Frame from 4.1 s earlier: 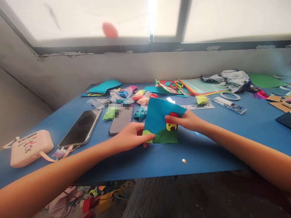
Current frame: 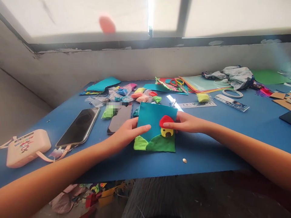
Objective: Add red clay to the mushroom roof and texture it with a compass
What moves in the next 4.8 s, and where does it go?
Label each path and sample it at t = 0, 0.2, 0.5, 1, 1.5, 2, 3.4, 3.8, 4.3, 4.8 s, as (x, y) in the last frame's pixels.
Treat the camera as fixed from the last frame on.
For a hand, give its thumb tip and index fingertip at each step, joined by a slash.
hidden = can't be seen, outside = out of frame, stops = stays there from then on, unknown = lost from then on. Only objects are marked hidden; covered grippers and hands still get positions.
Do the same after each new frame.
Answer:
teal card with clay mushroom house and grass: (156, 128) (156, 133) (159, 140) (157, 148) (155, 152) (154, 150) (155, 142) stops
silver and blue drawing compass: (177, 105) (177, 105) (177, 105) (177, 105) (177, 105) (177, 105) (175, 106) (176, 106) (186, 101) (187, 106)
left hand: (153, 125)/(154, 122) (145, 121)/(144, 108) (152, 137)/(156, 127) (152, 139)/(157, 136) (147, 136)/(153, 134) (150, 141)/(157, 141) (156, 155)/(165, 139) (160, 149)/(168, 136) (160, 150)/(167, 140) (155, 143)/(161, 133)
right hand: (160, 128)/(172, 131) (159, 132)/(170, 135) (153, 137)/(171, 138) (167, 124)/(163, 129) (163, 142)/(153, 133) (163, 152)/(153, 135) (177, 110)/(179, 111) (176, 113)/(182, 115) (174, 96)/(184, 103) (164, 113)/(165, 117)

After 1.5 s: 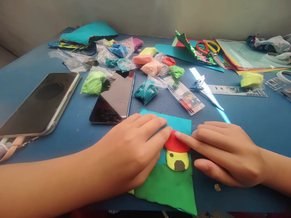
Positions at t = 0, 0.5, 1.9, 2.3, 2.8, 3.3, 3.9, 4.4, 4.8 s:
teal card with clay mushroom house and grass: (165, 160) (165, 158) (166, 144) (166, 144) (166, 144) (166, 144) (160, 143) stops
silver and blue drawing compass: (205, 90) (205, 90) (204, 88) (209, 89) (251, 84) (280, 100) (211, 83) (212, 91) (221, 87)
left hand: (161, 144)/(169, 135) (168, 161)/(175, 152) (176, 187)/(191, 152) (184, 175)/(197, 146) (186, 182)/(195, 155) (178, 166)/(186, 141) (166, 161)/(183, 146) (165, 162)/(181, 147) (170, 169)/(182, 146)
right hand: (193, 165)/(171, 137) (195, 192)/(171, 141) (209, 96)/(211, 99) (209, 101)/(219, 107) (239, 67)/(248, 88) (203, 104)/(201, 112) (173, 85)/(197, 108) (167, 96)/(190, 113) (174, 89)/(194, 115)

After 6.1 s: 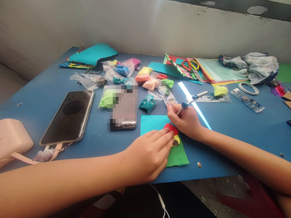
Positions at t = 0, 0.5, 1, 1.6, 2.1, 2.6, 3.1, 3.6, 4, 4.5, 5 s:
silver and blue drawing compass: (188, 102) (186, 103) (190, 101) (197, 105) (190, 110) (193, 110) (195, 107) (192, 106) (197, 104) (205, 106) (193, 111)
left hand: (170, 153)/(176, 141) (169, 152)/(176, 141) (169, 153)/(176, 141) (169, 154)/(172, 145) (168, 153)/(173, 143) (168, 154)/(174, 142) (168, 154)/(174, 143) (169, 153)/(175, 142) (169, 154)/(174, 142) (171, 155)/(174, 144) (169, 156)/(173, 145)
right hand: (169, 108)/(182, 118) (166, 109)/(180, 118) (167, 105)/(180, 117) (171, 112)/(172, 121) (167, 119)/(169, 126) (170, 117)/(172, 126) (172, 114)/(174, 124) (171, 113)/(174, 122) (174, 110)/(175, 121) (178, 111)/(176, 120) (168, 118)/(170, 127)

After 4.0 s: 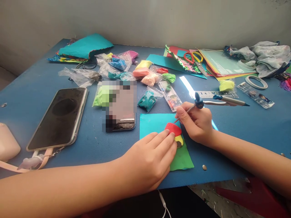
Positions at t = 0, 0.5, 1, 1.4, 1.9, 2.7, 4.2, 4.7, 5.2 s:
silver and blue drawing compass: (205, 102) (214, 105) (200, 110) (195, 111) (196, 110) (198, 109) (203, 106) (198, 105) (199, 102)
right hand: (178, 109)/(178, 121) (182, 110)/(179, 120) (170, 118)/(172, 128) (168, 120)/(172, 128) (169, 120)/(172, 129) (172, 119)/(176, 129) (176, 116)/(179, 126) (176, 116)/(179, 126) (176, 113)/(177, 124)

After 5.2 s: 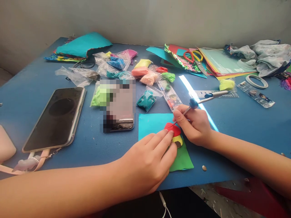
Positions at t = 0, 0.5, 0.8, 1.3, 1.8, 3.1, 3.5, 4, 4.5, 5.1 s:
silver and blue drawing compass: (199, 102) (198, 100) (199, 99) (202, 100) (206, 102) (198, 104) (197, 106) (199, 106) (197, 108) (197, 109)
right hand: (176, 113)/(177, 124) (176, 110)/(177, 123) (177, 109)/(177, 121) (178, 109)/(177, 120) (180, 110)/(179, 122) (175, 114)/(177, 125) (174, 116)/(177, 126) (174, 116)/(177, 126) (173, 118)/(176, 128) (172, 119)/(173, 128)

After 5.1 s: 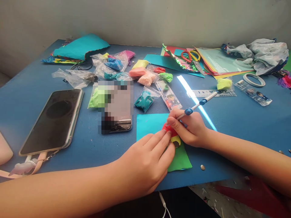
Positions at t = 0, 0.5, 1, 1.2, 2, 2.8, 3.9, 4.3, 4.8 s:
silver and blue drawing compass: (193, 108) (195, 110) (197, 106) (192, 107) (196, 106) (193, 101) (195, 104) (194, 109) (191, 113)
right hand: (169, 119)/(171, 128) (168, 120)/(169, 128) (170, 117)/(172, 126) (168, 118)/(171, 127) (170, 116)/(173, 125) (172, 113)/(174, 123) (171, 115)/(173, 124) (170, 121)/(171, 129) (167, 125)/(168, 132)

